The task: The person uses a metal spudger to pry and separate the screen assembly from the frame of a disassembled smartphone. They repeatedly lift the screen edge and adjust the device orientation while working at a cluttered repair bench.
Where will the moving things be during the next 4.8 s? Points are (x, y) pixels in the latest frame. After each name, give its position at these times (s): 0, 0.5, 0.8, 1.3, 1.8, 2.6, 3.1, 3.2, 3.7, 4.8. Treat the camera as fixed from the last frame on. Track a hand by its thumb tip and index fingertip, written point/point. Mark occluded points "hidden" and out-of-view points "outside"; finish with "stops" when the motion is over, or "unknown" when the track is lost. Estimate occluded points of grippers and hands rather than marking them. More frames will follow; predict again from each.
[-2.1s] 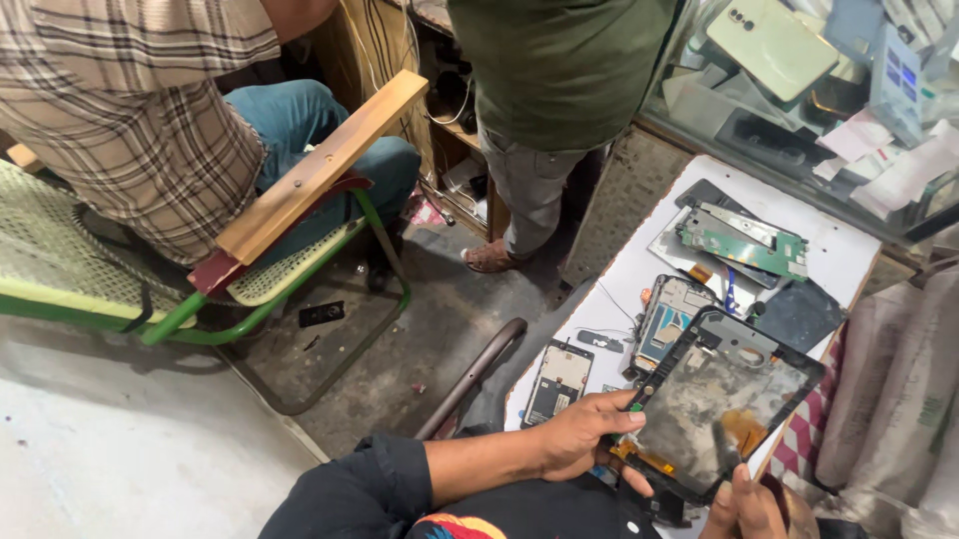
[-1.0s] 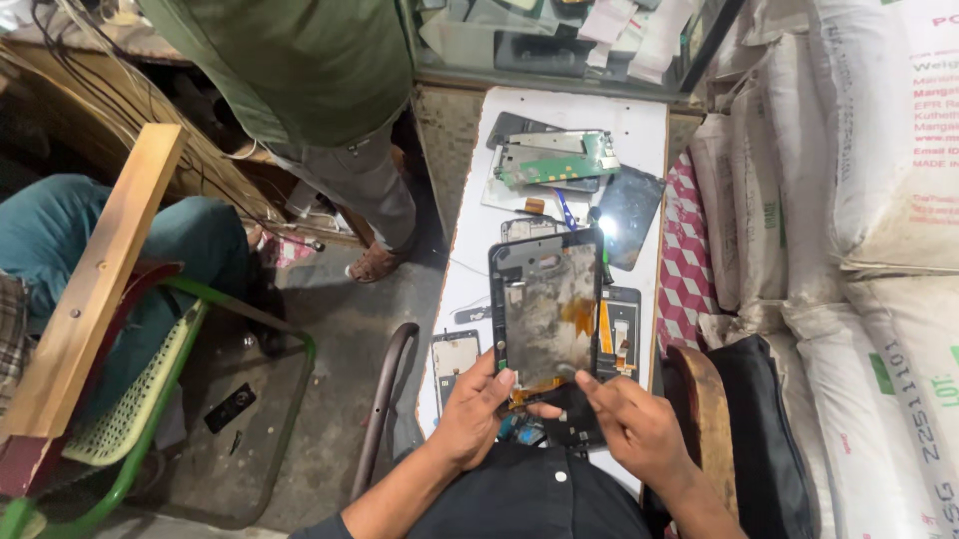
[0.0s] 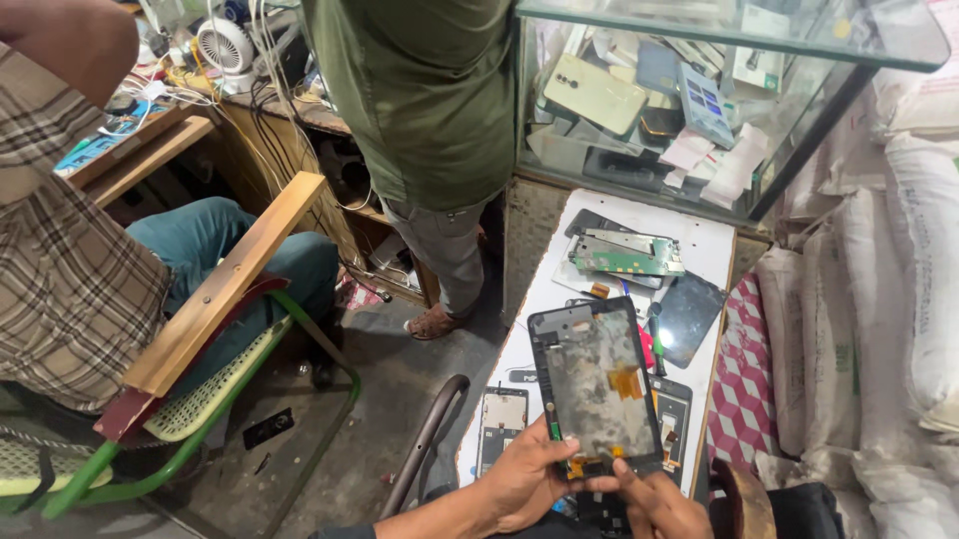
black tablet frame with screen assembly: (595, 386) (593, 394) (595, 397) (586, 395) (596, 400) (589, 402) (577, 388) (576, 383) (582, 375) (612, 398)
slim dark-tipped spudger tool: hidden hidden hidden hidden hidden hidden hidden hidden (633, 449) (666, 434)
left hand: (575, 437)/(591, 410) (565, 453)/(582, 417) (563, 451)/(580, 418) (571, 447)/(586, 415) (579, 443)/(589, 430) (573, 444)/(589, 427) (570, 428)/(592, 418) (573, 425)/(594, 414) (577, 423)/(591, 415) (593, 442)/(601, 446)
right hand: (634, 496)/(622, 464) (608, 433)/(608, 415) (605, 420)/(603, 440) (639, 428)/(630, 430) (627, 447)/(614, 429) (643, 451)/(647, 421) (634, 476)/(626, 448) (648, 470)/(644, 441) (641, 475)/(635, 443) (673, 465)/(671, 429)

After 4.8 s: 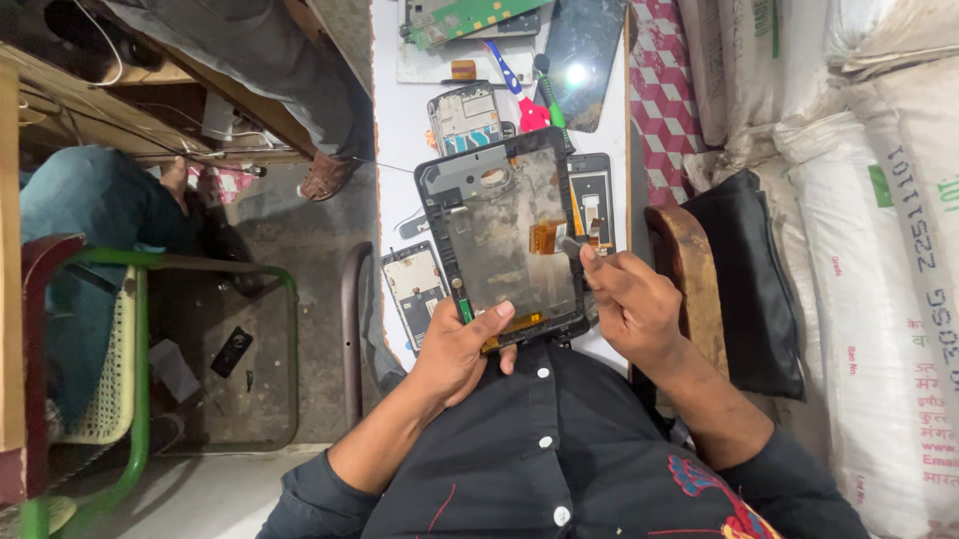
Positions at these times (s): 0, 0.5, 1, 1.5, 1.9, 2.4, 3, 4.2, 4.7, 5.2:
black tablet frame with screen assembly: (505, 240) (507, 241) (514, 255) (535, 266) (535, 264) (534, 262) (539, 260) (532, 255) stops
slim dark-tipped spudger tool: (578, 250) (552, 270) (625, 253) (596, 241) (586, 251) (572, 257) (577, 254) (589, 237) (577, 247) (600, 229)
right hand: (596, 276)/(580, 247) (576, 295)/(564, 271) (627, 272)/(636, 212) (602, 274)/(601, 243) (593, 281)/(590, 250) (582, 284)/(579, 253) (592, 280)/(589, 247) (594, 273)/(589, 239) (598, 273)/(592, 238) (603, 265)/(595, 231)

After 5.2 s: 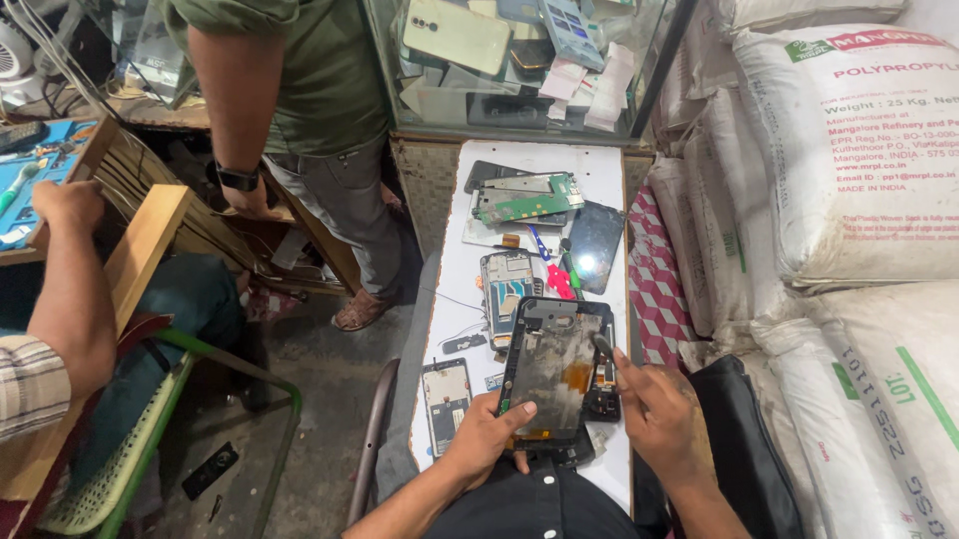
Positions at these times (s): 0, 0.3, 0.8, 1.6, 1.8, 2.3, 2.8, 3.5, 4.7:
slim dark-tipped spudger tool: (610, 353) (605, 353) (582, 374) (569, 379) (598, 348) (597, 367) (611, 367) (607, 362) (600, 359)
right hand: (612, 384)/(606, 354) (609, 384)/(602, 353) (599, 396)/(591, 365) (588, 383)/(578, 362) (594, 363)/(588, 346) (614, 380)/(608, 366) (613, 386)/(606, 366) (611, 386)/(602, 365) (608, 378)/(606, 358)

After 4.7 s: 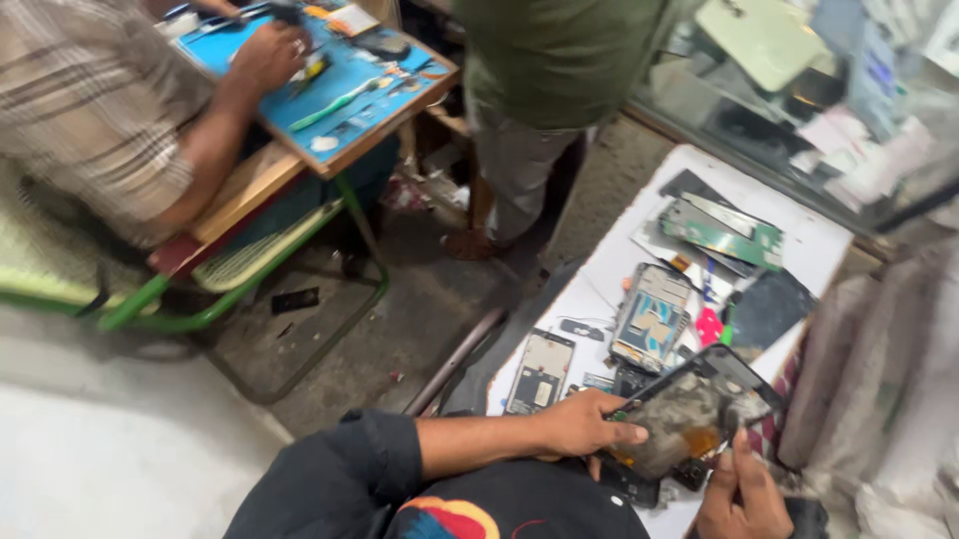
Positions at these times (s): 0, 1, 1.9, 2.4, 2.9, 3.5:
black tablet frame with screen assembly: (692, 413) (686, 418) (685, 429) (681, 431) (682, 423) (683, 420)
slim dark-tipped spudger tool: (733, 431) (769, 443) (787, 459) (813, 456) (802, 450) (813, 452)
left hand: (644, 436)/(649, 435) (645, 432)/(652, 439) (647, 444)/(648, 459) (648, 445)/(648, 460) (646, 437)/(649, 450) (650, 439)/(648, 452)
right hand: (729, 453)/(740, 434) (757, 466)/(774, 441) (779, 484)/(807, 464) (793, 483)/(820, 458) (793, 488)/(834, 462) (798, 490)/(834, 459)

